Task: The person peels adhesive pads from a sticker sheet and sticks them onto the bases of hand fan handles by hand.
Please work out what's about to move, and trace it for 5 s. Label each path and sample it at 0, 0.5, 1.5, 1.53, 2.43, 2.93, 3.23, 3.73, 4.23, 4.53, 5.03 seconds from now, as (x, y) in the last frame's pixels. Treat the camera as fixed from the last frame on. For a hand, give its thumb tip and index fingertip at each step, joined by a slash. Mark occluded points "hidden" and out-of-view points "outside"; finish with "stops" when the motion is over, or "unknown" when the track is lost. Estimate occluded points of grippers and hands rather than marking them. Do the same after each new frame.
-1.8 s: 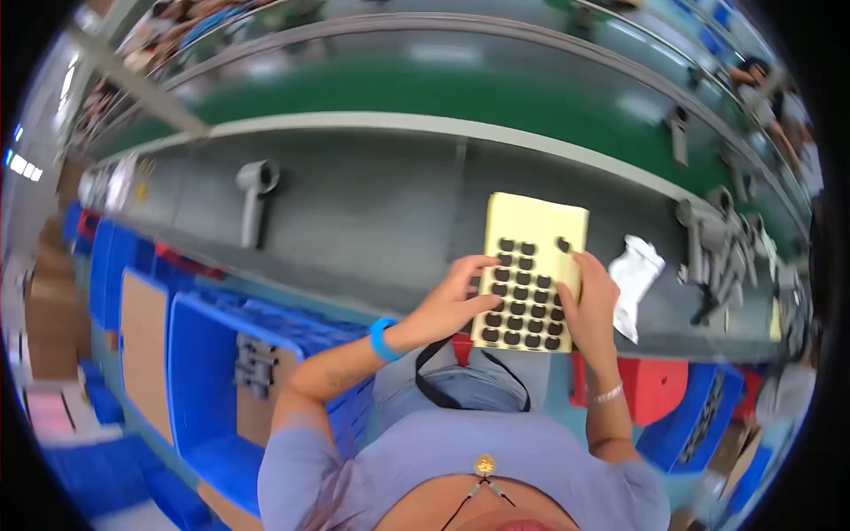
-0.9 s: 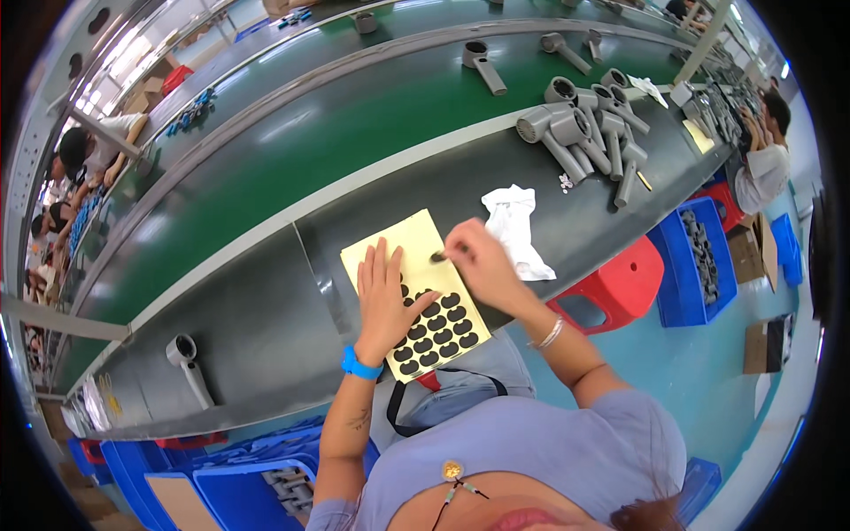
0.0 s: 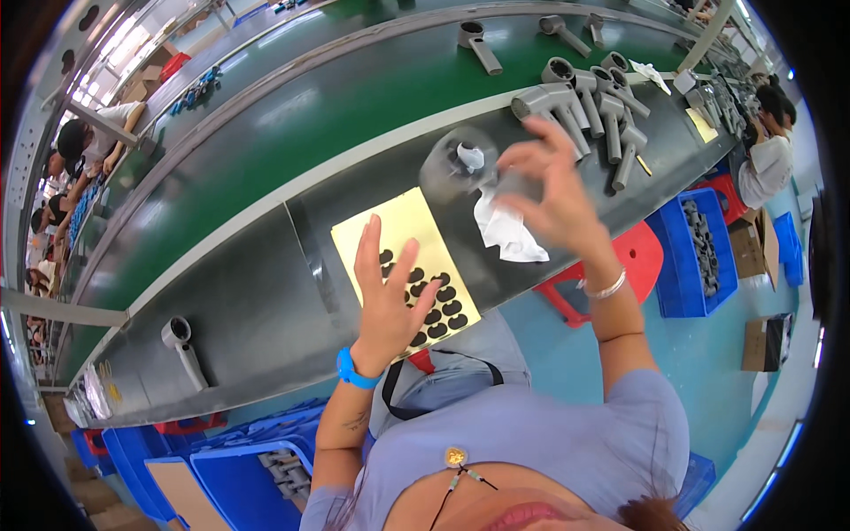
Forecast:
gray hand fan: (467, 170) (373, 294) (317, 314) (313, 315) (321, 334) (323, 330) (322, 329) (324, 328) (326, 327) (329, 325) (307, 331)
black adhesive pad: hidden hidden (380, 298) (379, 305) (373, 351) (373, 349) (372, 350) (375, 349) (376, 347) (385, 344) (367, 356)
left hand: (436, 283)/(417, 239) (409, 303)/(364, 260) (360, 319)/(329, 294) (362, 322)/(329, 298) (373, 360)/(363, 326) (373, 357)/(366, 325) (373, 356)/(366, 327) (376, 356)/(368, 327) (382, 353)/(368, 327) (388, 349)/(373, 326) (379, 354)/(358, 340)
right hand: (498, 201)/(519, 138) (404, 316)/(417, 214) (398, 292)/(397, 283) (396, 298)/(395, 289) (392, 341)/(388, 306) (395, 340)/(393, 306) (394, 339)/(393, 307) (394, 338)/(393, 305) (401, 336)/(389, 302) (406, 332)/(392, 296) (398, 334)/(390, 292)

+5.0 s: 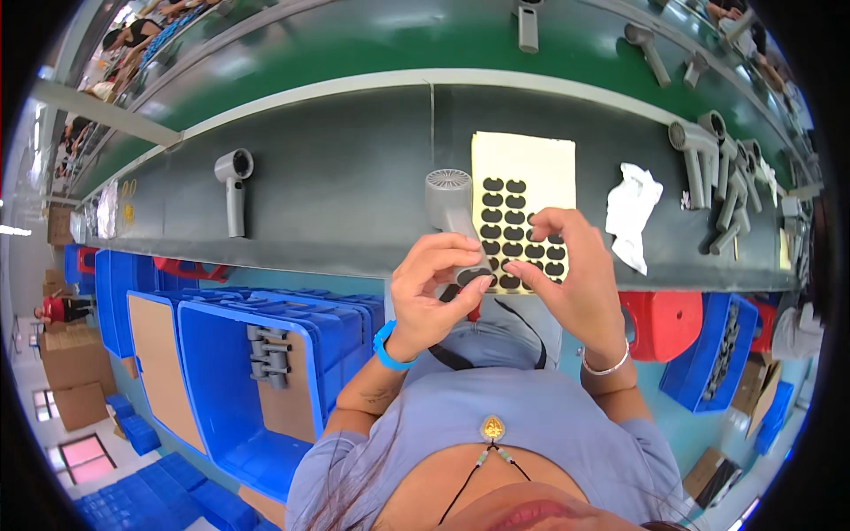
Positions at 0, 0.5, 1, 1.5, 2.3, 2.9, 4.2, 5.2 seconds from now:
gray hand fan: (456, 219) (269, 168) stops
gray hand fan: (647, 50) (647, 50) (607, 25) outside (651, 123) (634, 143) stops
gray hand fan: (529, 20) (529, 20) (529, 20) (481, 1) (614, 125) (607, 152) stops
gray hand fan: (695, 68) (695, 68) (695, 68) (695, 68) (695, 68) (695, 68) (660, 156) (661, 156)
gray hand fan: (689, 155) (689, 155) (689, 155) (689, 155) (689, 155) (689, 155) (689, 155) (719, 126)
left hand: (482, 280)/(473, 256) (301, 215)/(290, 207) (285, 227)/(290, 213) (296, 219)/(296, 209) (296, 217)/(295, 209) unknown
right hand: (515, 269)/(536, 224) (607, 77)/(616, 65) (597, 49)/(591, 47) (465, 25)/(498, 30) (612, 158)/(632, 159) (648, 88)/(658, 86) (653, 191)/(657, 179) (712, 162)/(716, 154)

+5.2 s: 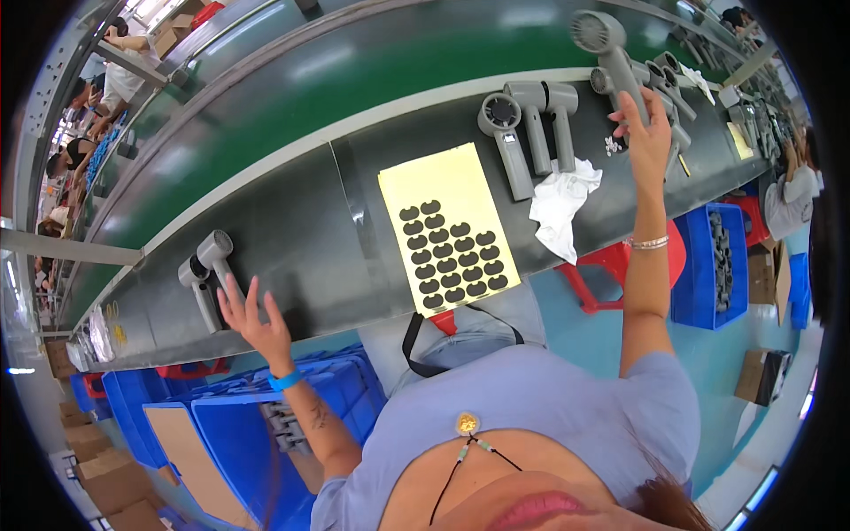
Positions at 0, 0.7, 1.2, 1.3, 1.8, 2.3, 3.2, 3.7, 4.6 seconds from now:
gray hand fan: (612, 60) (404, 312) (440, 269) (441, 269) (441, 266) (460, 291) (456, 283) (447, 266) (413, 221)
black adhesive pad: (485, 238) (485, 238) (484, 238) (484, 238) (508, 213) (516, 161) (582, 194) (604, 195) (496, 230)
left hand: (266, 295)/(258, 278) (415, 270)/(429, 265) (440, 219)/(463, 230) (441, 218)/(463, 230) (415, 201)/(456, 204) (456, 247)/(491, 248) (422, 215)/(487, 238) (409, 195)/(470, 209) (437, 235)/(406, 188)
right hand: (617, 99)/(621, 89) (502, 243)/(500, 228) (497, 234)/(498, 227) (499, 234)/(499, 228) (523, 214)/(530, 201) (508, 234)/(563, 171) (571, 228)/(591, 202) (583, 227)/(617, 210) (513, 233)/(514, 223)

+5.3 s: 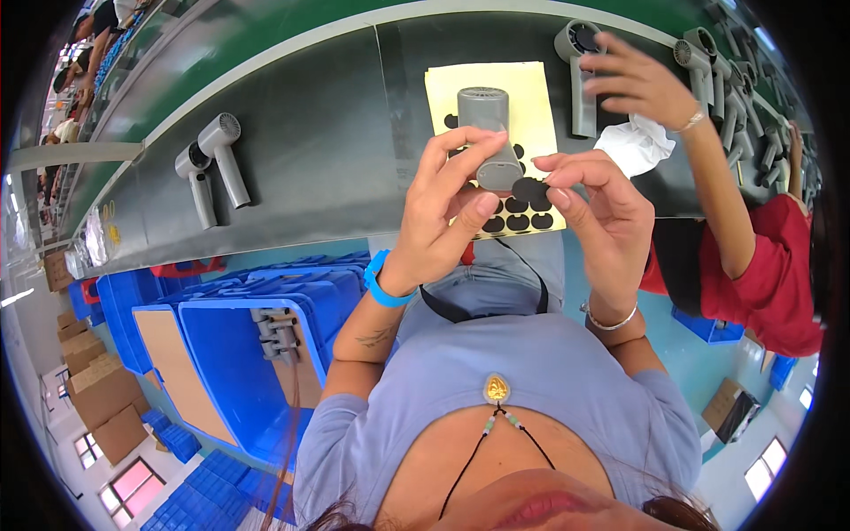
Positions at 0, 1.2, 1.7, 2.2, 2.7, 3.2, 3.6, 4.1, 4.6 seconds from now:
gray hand fan: (489, 135) (511, 133) (516, 131) (522, 136) (519, 135) (437, 124) (305, 131) (236, 169) (258, 101)
black adhesive pad: (530, 190) (527, 185) (527, 183) (533, 186) (535, 186) (459, 173) (396, 160) (323, 150) hidden
left hand: (496, 194)/(502, 137) (505, 187)/(524, 145) (508, 188)/(525, 145) (517, 193)/(533, 153) (520, 192)/(537, 157) (471, 182)/(466, 142) (415, 160)/(389, 136) (296, 151)/(317, 132) (277, 159)/(281, 149)
right hand: (549, 196)/(552, 180) (549, 189)/(573, 152) (550, 183)/(574, 152) (559, 187)/(589, 150) (557, 185)/(593, 149) (604, 161)/(623, 141) (614, 156)/(624, 134) (614, 149)/(622, 131) (620, 161)/(657, 147)

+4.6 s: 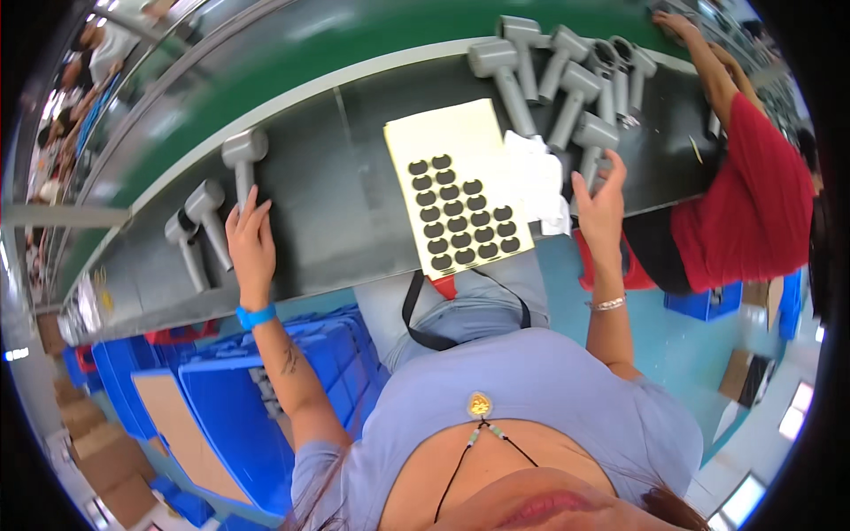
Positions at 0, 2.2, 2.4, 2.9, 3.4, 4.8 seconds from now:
gray hand fan: (594, 146) (434, 183) stops
left hand: (263, 216)/(267, 206) (459, 228)/(461, 189) (464, 238)/(462, 189) (465, 235)/(463, 190) (464, 235)/(462, 190) (451, 219)/(455, 191)
right hand: (580, 175)/(612, 153) (488, 216)/(504, 177) (486, 217)/(505, 180) (486, 216)/(504, 180) (484, 215)/(503, 181) (496, 204)/(500, 168)

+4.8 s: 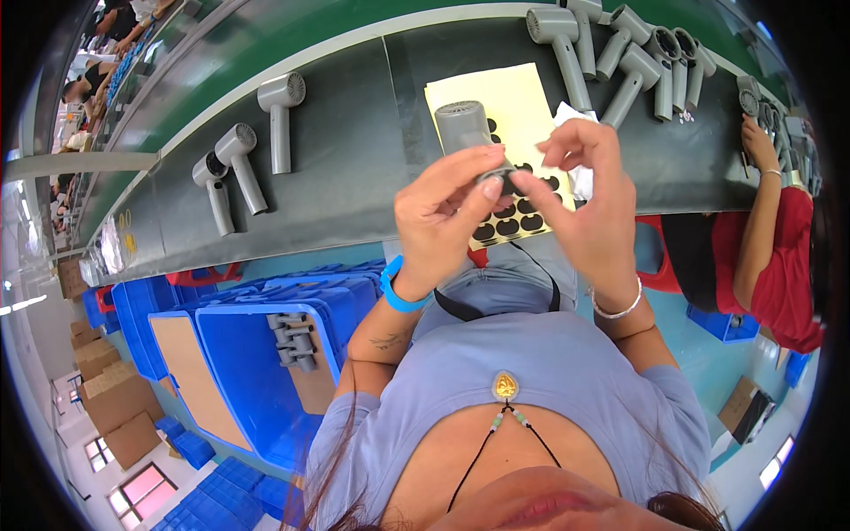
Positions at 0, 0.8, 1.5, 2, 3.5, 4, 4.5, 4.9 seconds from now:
gray hand fan: (474, 143) (445, 144) (453, 133) (404, 119) (335, 103) stops
gray hand fan: (560, 48) (560, 48) (560, 48) (560, 48) (563, 48) (555, 60) (501, 131) (504, 135)
black adhesive pad: (501, 183) (462, 171) (474, 156) (376, 185) hidden hidden hidden hidden
left hand: (492, 184)/(499, 156) (477, 181)/(461, 150) (410, 150)/(463, 127) (363, 180)/(366, 160) (485, 167)/(479, 121) (493, 169)/(486, 125) (494, 141)/(472, 131) (496, 138)/(447, 105)
right hand: (542, 175)/(551, 138) (484, 162)/(458, 132) (494, 158)/(458, 122) (410, 150)/(388, 138) (570, 95)/(576, 82) (604, 84)/(665, 55) (534, 217)/(594, 204) (535, 222)/(602, 216)

